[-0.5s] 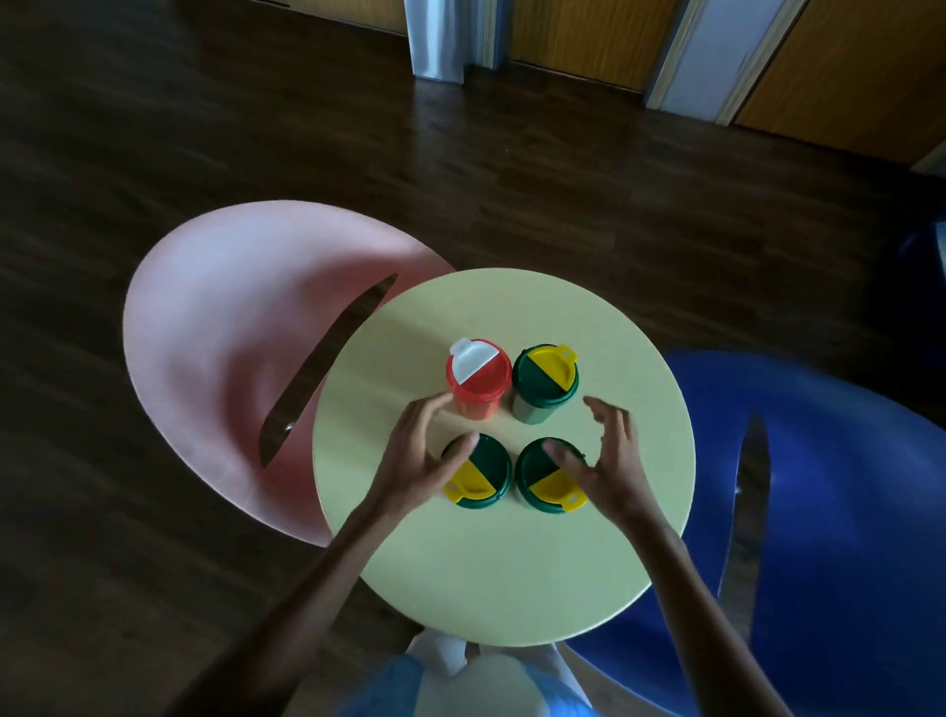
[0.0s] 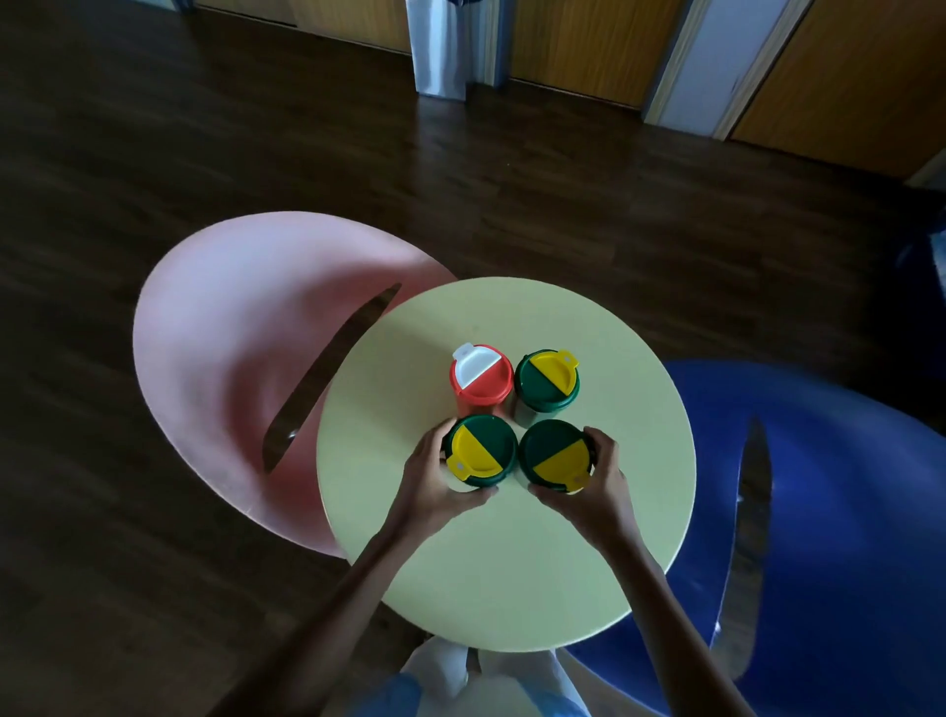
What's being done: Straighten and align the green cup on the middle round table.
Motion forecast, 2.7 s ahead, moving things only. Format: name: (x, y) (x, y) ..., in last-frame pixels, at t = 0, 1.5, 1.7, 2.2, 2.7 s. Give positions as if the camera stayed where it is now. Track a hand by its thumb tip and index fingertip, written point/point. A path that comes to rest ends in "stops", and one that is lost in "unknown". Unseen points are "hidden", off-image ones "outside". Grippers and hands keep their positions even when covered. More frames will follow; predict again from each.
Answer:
left hand: (496, 492)/(460, 422) (488, 475)/(455, 411) (490, 476)/(453, 413) (491, 479)/(457, 414) (485, 463)/(457, 412)
right hand: (531, 493)/(579, 432) (527, 478)/(576, 418) (530, 479)/(575, 417) (531, 480)/(574, 417) (542, 457)/(583, 411)

